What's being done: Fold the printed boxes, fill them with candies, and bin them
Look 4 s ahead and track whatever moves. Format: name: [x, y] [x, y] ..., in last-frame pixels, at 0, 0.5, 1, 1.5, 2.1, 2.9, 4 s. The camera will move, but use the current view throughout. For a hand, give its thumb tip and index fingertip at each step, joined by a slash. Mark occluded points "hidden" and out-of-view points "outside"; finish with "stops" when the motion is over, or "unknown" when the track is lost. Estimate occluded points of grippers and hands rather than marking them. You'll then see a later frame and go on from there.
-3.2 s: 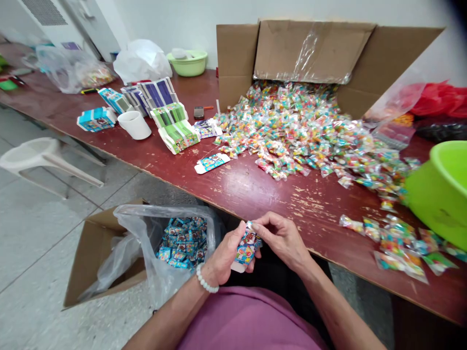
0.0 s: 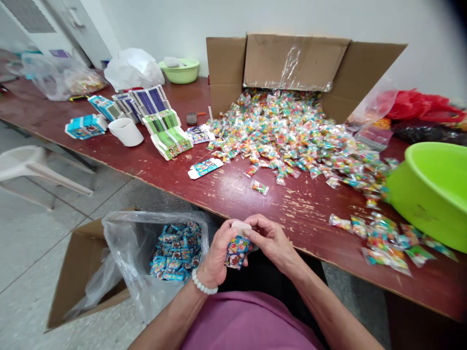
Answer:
blue printed candy box: [237, 248] [235, 247] [235, 246] [195, 238] hidden hidden hidden
blue printed candy box: [206, 167] [206, 167] [206, 167] [206, 167] [207, 163] [248, 227] [247, 227]
left hand: [239, 226]/[245, 226] [235, 219]/[247, 220] [234, 220]/[247, 224] [198, 225]/[204, 223] [208, 171]/[199, 164] [246, 242]/[259, 241] [257, 258]/[256, 243]
right hand: [244, 231]/[241, 229] [242, 233]/[241, 234] [240, 230]/[242, 236] [242, 229]/[248, 206] [262, 211]/[260, 206] [257, 208]/[254, 204] [234, 244]/[236, 218]

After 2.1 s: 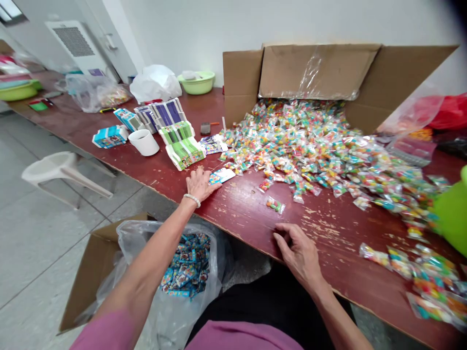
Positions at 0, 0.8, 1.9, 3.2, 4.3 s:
blue printed candy box: [220, 176] [264, 260] [264, 262] [252, 261] [259, 281]
left hand: [220, 184]/[211, 176] [262, 280]/[276, 275] [275, 301]/[273, 279] [278, 275]/[272, 268] [260, 257]/[261, 252]
right hand: [278, 234]/[276, 228] [275, 237]/[270, 230] [248, 283]/[250, 246] [255, 251]/[248, 255] [267, 254]/[265, 243]

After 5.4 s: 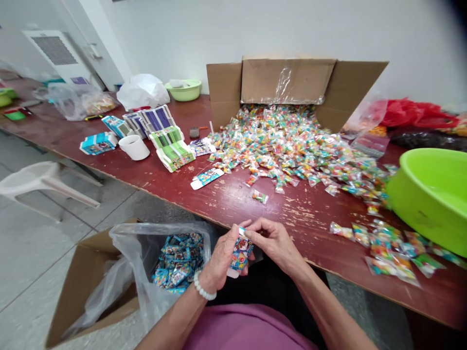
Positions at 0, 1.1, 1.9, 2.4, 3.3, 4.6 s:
blue printed candy box: [240, 253] [238, 277] [233, 258] [235, 253] [236, 259] [213, 253]
clear-wrapped colorful candy: [259, 196] [257, 197] [245, 239] hidden hidden hidden
left hand: [236, 224]/[251, 226] [245, 273]/[242, 266] [237, 271]/[242, 255] [242, 254]/[245, 240] [237, 230]/[246, 233] [211, 226]/[222, 223]
right hand: [246, 232]/[249, 239] [258, 196]/[262, 197] [246, 243]/[243, 237] [244, 235]/[244, 239] [241, 243]/[240, 245] [212, 266]/[208, 233]

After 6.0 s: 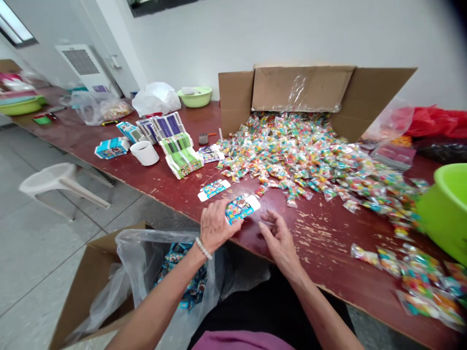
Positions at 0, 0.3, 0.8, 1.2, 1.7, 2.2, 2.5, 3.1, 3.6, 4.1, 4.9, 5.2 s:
blue printed candy box: [240, 207] [257, 227] [251, 248] [249, 251] [233, 227] [252, 251] [254, 257] [257, 268] [260, 269] [256, 260] [259, 275] [258, 277]
blue printed candy box: hidden hidden hidden hidden [272, 244] [298, 245] stops
left hand: [240, 220]/[231, 203] [258, 237]/[251, 224] [248, 228]/[269, 251] [249, 232]/[264, 254] [235, 214]/[243, 222] [271, 265]/[267, 263] [273, 273]/[270, 269] [277, 293]/[271, 269] [268, 304]/[265, 279] [272, 259]/[271, 261] [261, 258]/[252, 245] [263, 263]/[254, 250]
right hand: [261, 224]/[266, 211] [267, 221]/[266, 216] [261, 233]/[263, 215] [252, 244]/[256, 235] [284, 229]/[287, 232] [257, 241]/[253, 229] [260, 247]/[262, 245] [262, 267]/[267, 265] [266, 277]/[266, 277] [267, 246]/[266, 264] [264, 243]/[259, 245] [263, 247]/[263, 249]

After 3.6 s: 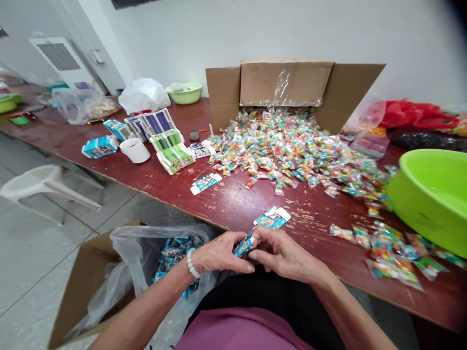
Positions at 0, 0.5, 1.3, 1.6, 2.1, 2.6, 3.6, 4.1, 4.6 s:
left hand: [254, 274]/[252, 256] [256, 237]/[257, 240] [247, 236]/[240, 227] [248, 240]/[241, 231] [248, 240]/[239, 228] [238, 225]/[254, 236] [240, 225]/[252, 240] stops
right hand: [252, 253]/[252, 253] [252, 226]/[252, 242] [250, 223]/[247, 228] [248, 227]/[249, 231] [249, 230]/[249, 223] [248, 232]/[248, 236] [245, 235]/[241, 225] [250, 227]/[240, 223] [246, 226]/[245, 230]

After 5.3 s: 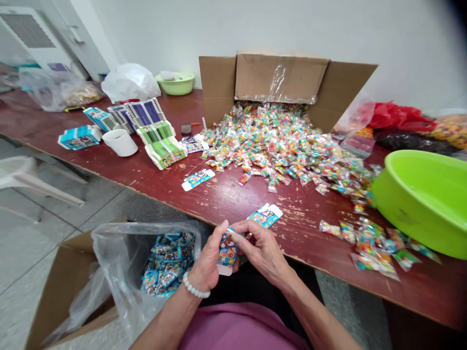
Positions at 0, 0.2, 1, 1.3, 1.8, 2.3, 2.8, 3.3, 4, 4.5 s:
blue printed candy box: [228, 251] [230, 248] [233, 252] [230, 244] [230, 246] [231, 254] [235, 256] [234, 258] [234, 258] [238, 261]
left hand: [227, 223]/[236, 241] [227, 223]/[236, 233] [230, 225]/[244, 246] [222, 220]/[239, 228] [221, 224]/[239, 230] [226, 228]/[241, 232] [229, 228]/[245, 235] [229, 226]/[247, 228] [230, 227]/[247, 244] [241, 252]/[242, 243]
right hand: [234, 235]/[229, 237] [233, 238]/[234, 225] [240, 232]/[238, 231] [243, 235]/[243, 229] [243, 236]/[240, 229] [244, 241]/[243, 235] [245, 240]/[246, 240] [243, 241]/[240, 243] [242, 238]/[238, 244] [259, 199]/[258, 192]

